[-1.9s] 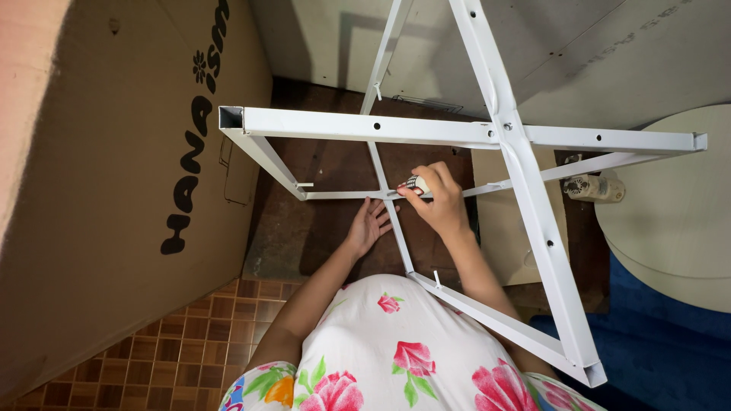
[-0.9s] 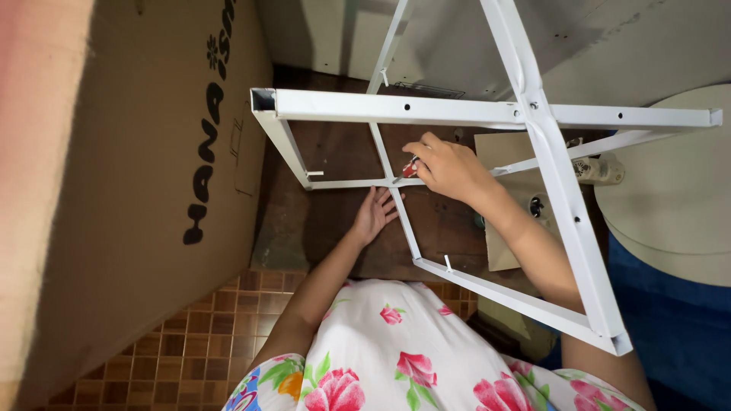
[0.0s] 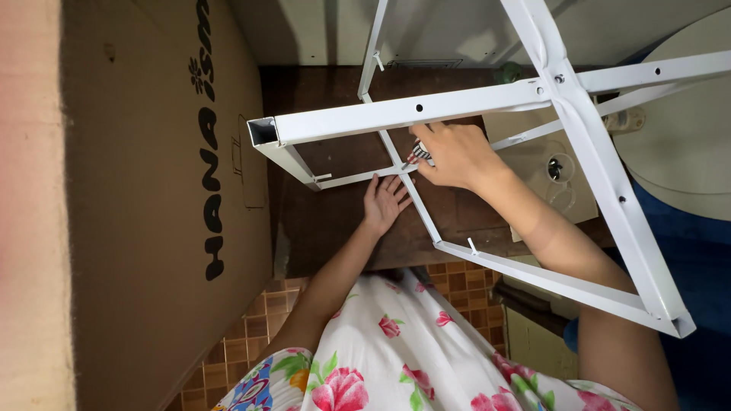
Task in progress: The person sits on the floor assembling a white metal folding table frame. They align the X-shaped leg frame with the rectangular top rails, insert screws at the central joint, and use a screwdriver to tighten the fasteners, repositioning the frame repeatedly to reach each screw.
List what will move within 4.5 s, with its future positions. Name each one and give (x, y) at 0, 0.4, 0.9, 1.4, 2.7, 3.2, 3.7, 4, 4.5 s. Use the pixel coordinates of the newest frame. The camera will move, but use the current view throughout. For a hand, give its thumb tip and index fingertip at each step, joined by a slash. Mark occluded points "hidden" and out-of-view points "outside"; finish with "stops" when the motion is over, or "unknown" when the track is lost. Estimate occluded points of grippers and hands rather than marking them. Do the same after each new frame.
white metal table frame: (560, 85) (552, 85) (549, 93) (539, 90) (525, 57) (517, 39) (518, 55) (509, 74) (514, 73)
red and white handled screwdriver: (417, 155) (419, 148) (426, 152) (420, 160) (427, 166) (425, 163) (424, 163) (420, 163) (413, 170)
left hand: (375, 173)/(399, 169) (374, 173)/(399, 168) (374, 172)/(400, 167) (374, 173)/(399, 168) (383, 172)/(402, 164) (404, 173)/(404, 165) stops
right hand: (418, 159)/(421, 130) (408, 149)/(422, 124) (418, 155)/(434, 130) (425, 166)/(416, 140) (428, 173)/(419, 154) (438, 167)/(421, 156) (447, 155)/(429, 160) (444, 156)/(425, 158) (424, 175)/(428, 166)

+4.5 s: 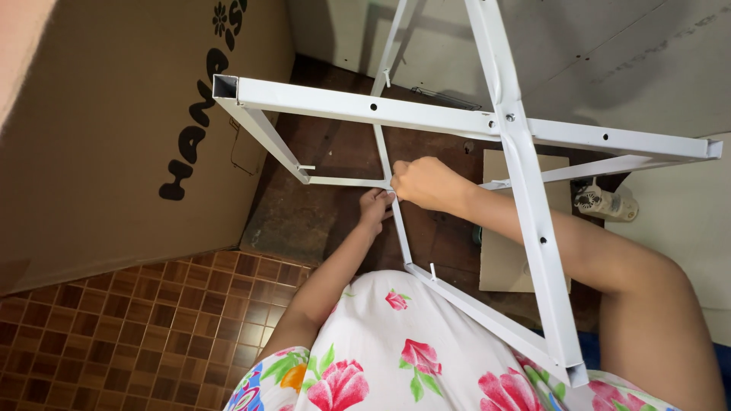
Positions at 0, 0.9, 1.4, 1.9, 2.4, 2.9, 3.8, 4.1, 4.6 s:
white metal table frame: (511, 122) (524, 124) (529, 121) (534, 128) (534, 120) (542, 129) (555, 150) (561, 160) (549, 154)
red and white handled screwdriver: (397, 184) (403, 181) (407, 178) (400, 176) (401, 178) (402, 176) (414, 173) stops
right hand: (407, 191)/(412, 183) (423, 184)/(418, 180) (426, 178)/(420, 168) (412, 182)/(412, 173) (415, 181)/(416, 173) (402, 171)/(416, 166) (414, 163)/(416, 164) (424, 182)/(431, 176) (410, 169)/(414, 167)

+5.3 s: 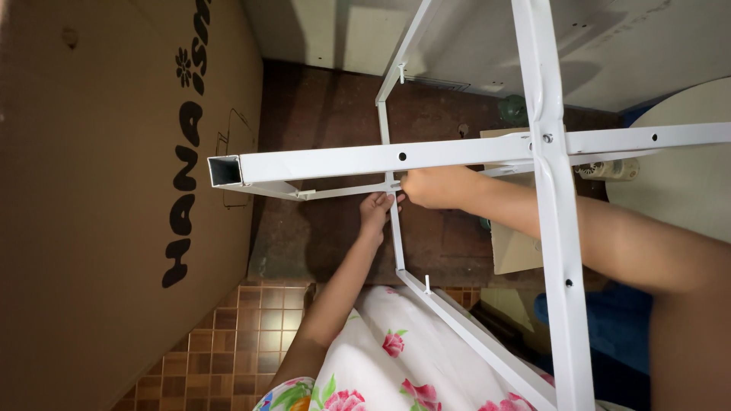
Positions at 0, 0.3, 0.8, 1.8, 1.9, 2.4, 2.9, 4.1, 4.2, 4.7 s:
white metal table frame: (548, 142) (539, 133) (528, 125) (529, 101) (530, 101) (525, 97) (523, 106) (514, 89) (509, 83) (474, 85)
red and white handled screwdriver: (403, 183) (403, 179) (399, 187) hidden hidden (402, 176) hidden (403, 176) (400, 185) (436, 229)
left hand: (391, 196)/(394, 189) (391, 196)/(393, 190) (390, 195)/(393, 189) (391, 190)/(394, 186) (391, 190)/(394, 184) (389, 191)/(392, 184) (388, 191)/(391, 183) (385, 189)/(389, 183) (382, 188)/(387, 182) (381, 184)/(381, 185)
right hand: (414, 186)/(418, 179) (402, 169)/(402, 159) (412, 195)/(420, 181) (405, 192)/(408, 184) (408, 192)/(411, 186) (411, 162)/(417, 156) (406, 175)/(408, 169) (408, 161)/(413, 160) (406, 178)/(415, 177) (445, 240)/(447, 229)

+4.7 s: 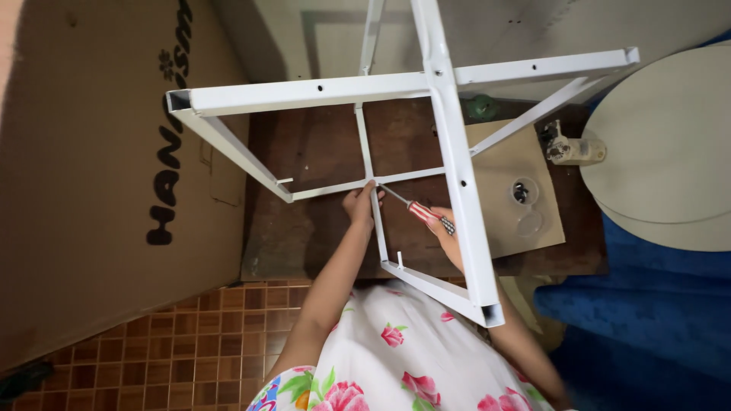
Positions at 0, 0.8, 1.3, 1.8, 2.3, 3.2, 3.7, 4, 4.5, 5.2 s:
white metal table frame: (440, 78) (388, 81) (387, 83) (334, 62) (411, 84) (383, 49) (383, 49) (386, 39) (397, 21) (397, 21)
red and white handled screwdriver: (420, 211) (438, 235) (435, 235) (436, 241) (456, 272) (441, 241) (437, 234) stops
left hand: (372, 183)/(372, 184) (358, 214)/(359, 207) (373, 262)/(382, 268) (306, 262)/(321, 275) (297, 243)/(309, 260) (268, 199)/(296, 208) (261, 213)/(282, 204) (249, 215)/(273, 209) (243, 218)/(266, 208) (241, 232)/(252, 213)
right hand: (429, 220)/(432, 210) (447, 254)/(451, 237) (438, 255)/(448, 236) (446, 262)/(452, 245) (465, 289)/(473, 273) (451, 259)/(458, 243) (443, 249)/(449, 233) (441, 249)/(449, 232) (443, 247)/(454, 228) (515, 186)/(517, 180)

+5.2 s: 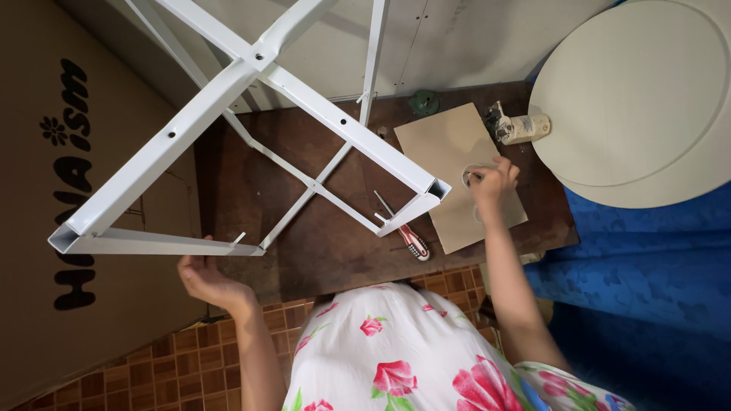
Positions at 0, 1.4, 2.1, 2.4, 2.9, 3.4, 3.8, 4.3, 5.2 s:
white metal table frame: (258, 60) (258, 60) (258, 60) (258, 60) (259, 41) (251, 42) (248, 40) (252, 48) (255, 32)
small silver screw: hidden hidden (484, 119) (471, 92) (426, 23) outside outside outside outside
left hand: (183, 270)/(198, 250) (184, 277)/(203, 255) (251, 205)/(240, 167) (221, 105)/(153, 23) outside outside outside outside outside
right hand: (471, 178)/(472, 172) (472, 171)/(473, 172) (489, 118)/(495, 107) (477, 95)/(483, 87) (427, 21)/(437, 11) outside outside outside outside

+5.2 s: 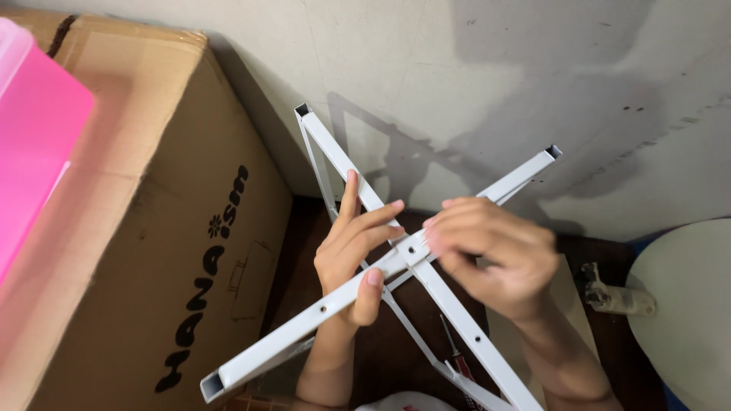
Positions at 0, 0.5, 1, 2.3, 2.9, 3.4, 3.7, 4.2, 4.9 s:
white metal table frame: (410, 251) (414, 233) (412, 211) stops
small silver screw: (425, 239) (521, 294) (454, 251) (421, 249) (424, 253) (423, 253) (415, 253) (414, 252) (418, 242)
left hand: (378, 265)/(395, 228) (387, 279)/(392, 235) (387, 250)/(375, 192) (385, 250)/(395, 206) (389, 264)/(391, 211) (380, 253)/(377, 203) (382, 244)/(373, 198) (390, 246)/(395, 204) (400, 257)/(410, 217)
right hand: (433, 236)/(437, 230) (539, 299)/(540, 292) (469, 249)/(473, 242) (428, 247)/(424, 240) (431, 252)/(431, 247) (428, 250)/(431, 246) (428, 251)/(426, 253) (431, 247)/(427, 254) (425, 239)/(423, 230)

